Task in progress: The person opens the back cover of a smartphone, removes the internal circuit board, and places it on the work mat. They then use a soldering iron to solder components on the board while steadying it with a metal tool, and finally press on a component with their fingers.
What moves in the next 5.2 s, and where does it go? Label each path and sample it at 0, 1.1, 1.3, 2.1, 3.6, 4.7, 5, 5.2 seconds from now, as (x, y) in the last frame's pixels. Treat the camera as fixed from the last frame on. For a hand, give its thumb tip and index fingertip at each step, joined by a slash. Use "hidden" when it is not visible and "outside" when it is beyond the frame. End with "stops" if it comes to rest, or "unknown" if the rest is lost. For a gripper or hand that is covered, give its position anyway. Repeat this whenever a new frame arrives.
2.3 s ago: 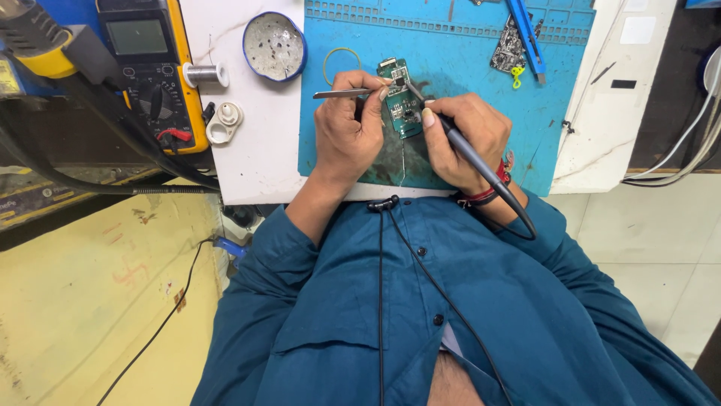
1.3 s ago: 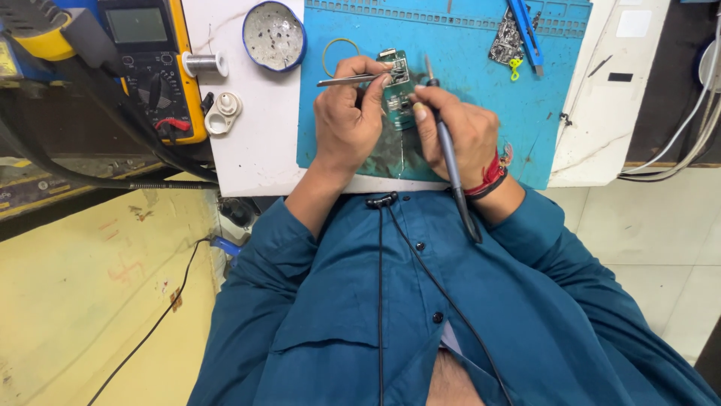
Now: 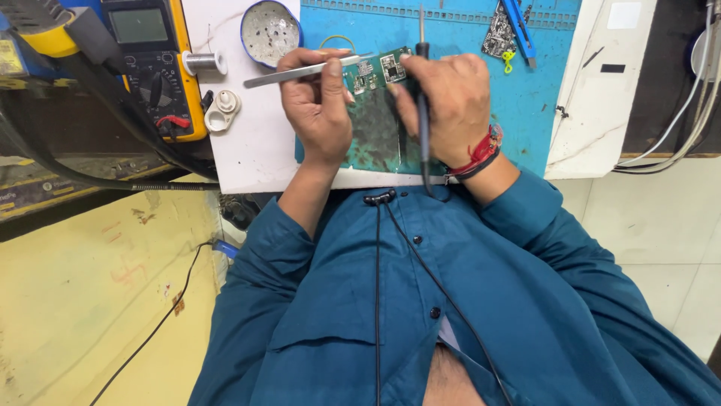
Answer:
soldering iron: (424, 107) (450, 130) (448, 129) stops
metal tweezers: (302, 71) (334, 70) stops
left hand: (336, 64)/(324, 57) (368, 67)/(357, 64) stops
right hand: (396, 87)/(409, 55) (415, 100)/(422, 101) (414, 101)/(421, 102) (416, 101)/(421, 102) (415, 101)/(420, 102) (410, 106)/(414, 101) stops

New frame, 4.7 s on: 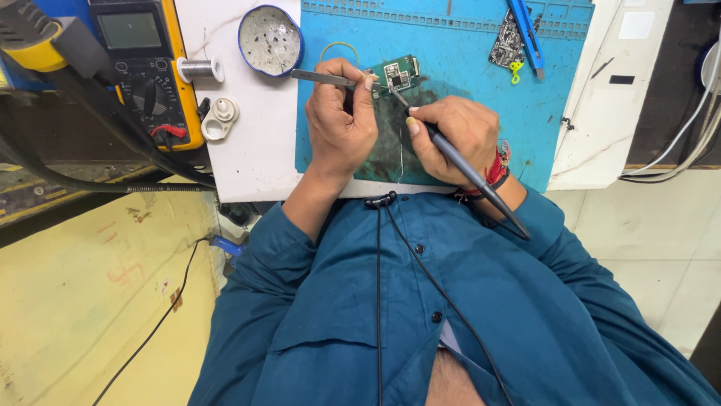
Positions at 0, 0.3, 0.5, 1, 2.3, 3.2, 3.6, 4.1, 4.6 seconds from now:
soldering iron: (446, 147) (446, 146) (448, 145) (445, 145) (443, 148) (446, 135) (432, 120) (443, 121) (427, 127)
right hand: (414, 118)/(418, 113) (413, 117)/(418, 112) (413, 117)/(418, 112) (413, 116)/(417, 112) (409, 118)/(414, 112) (410, 107)/(417, 79) (399, 108)/(414, 75) (414, 100)/(431, 77) (407, 119)/(408, 92)

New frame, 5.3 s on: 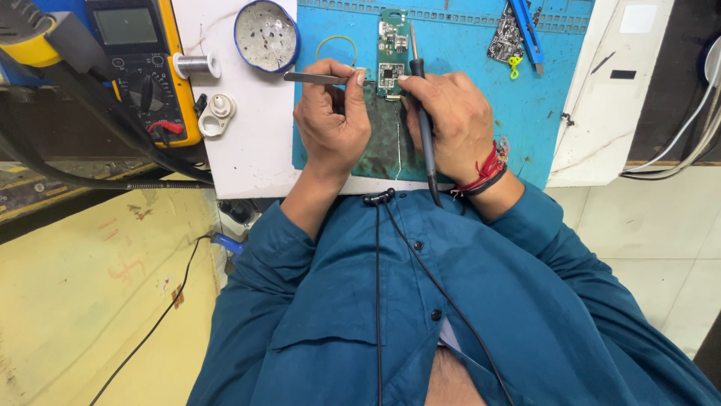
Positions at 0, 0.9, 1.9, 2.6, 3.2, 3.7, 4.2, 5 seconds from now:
soldering iron: (424, 117) (456, 126) (454, 129) stops
metal tweezers: (323, 79) (335, 78) (335, 79) (336, 78) (338, 78) stops
left hand: (361, 73)/(346, 69) (372, 74)/(364, 67) stops
right hand: (410, 102)/(405, 78) (417, 101)/(426, 96) (420, 102)/(427, 101) stops

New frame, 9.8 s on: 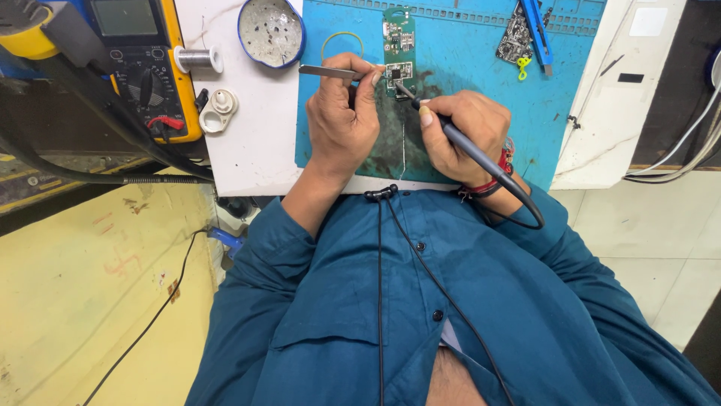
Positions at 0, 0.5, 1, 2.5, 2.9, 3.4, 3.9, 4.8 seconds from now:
green circuit board: (399, 53) (399, 53) (399, 53) (403, 72) stops
soldering iron: (455, 135) (451, 140) (453, 139) (425, 94) (468, 125) (457, 127) stops
metal tweezers: (338, 73) (338, 73) (338, 72) (303, 72) (326, 67) (335, 67) stops
left hand: (374, 71)/(364, 64) (375, 71)/(364, 65) (374, 71)/(363, 65) (344, 66)/(330, 56) (367, 68)/(357, 59) (372, 66)/(365, 62) stops
right hand: (423, 109)/(429, 111) (417, 112)/(422, 110) (421, 111)/(426, 109) (397, 88)/(421, 39) (431, 101)/(442, 93) (421, 102)/(431, 99) stops

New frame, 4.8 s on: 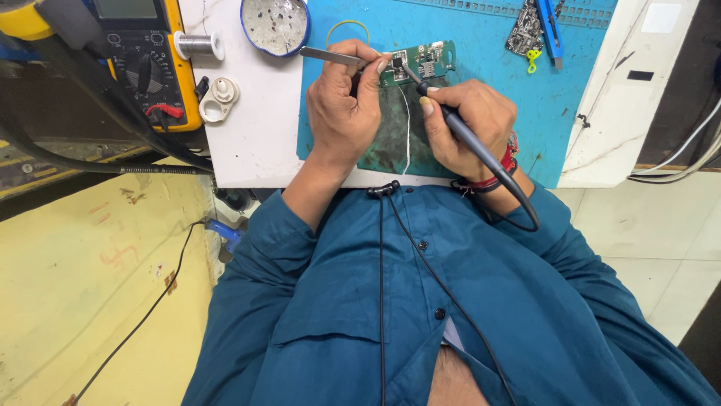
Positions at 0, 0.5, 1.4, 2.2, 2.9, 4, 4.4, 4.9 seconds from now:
green circuit board: (416, 63) (416, 63) (416, 63) (416, 63) (416, 63) (401, 76) stops
soldering iron: (457, 125) (459, 121) (466, 115) (454, 122) (454, 121) (442, 121) (459, 127) (453, 128)
right hand: (427, 97)/(436, 94) (427, 95)/(437, 91) (428, 98)/(443, 81) (428, 98)/(436, 96) (430, 98)/(437, 95) (416, 99)/(426, 76) (424, 102)/(435, 92) (423, 103)/(433, 95)

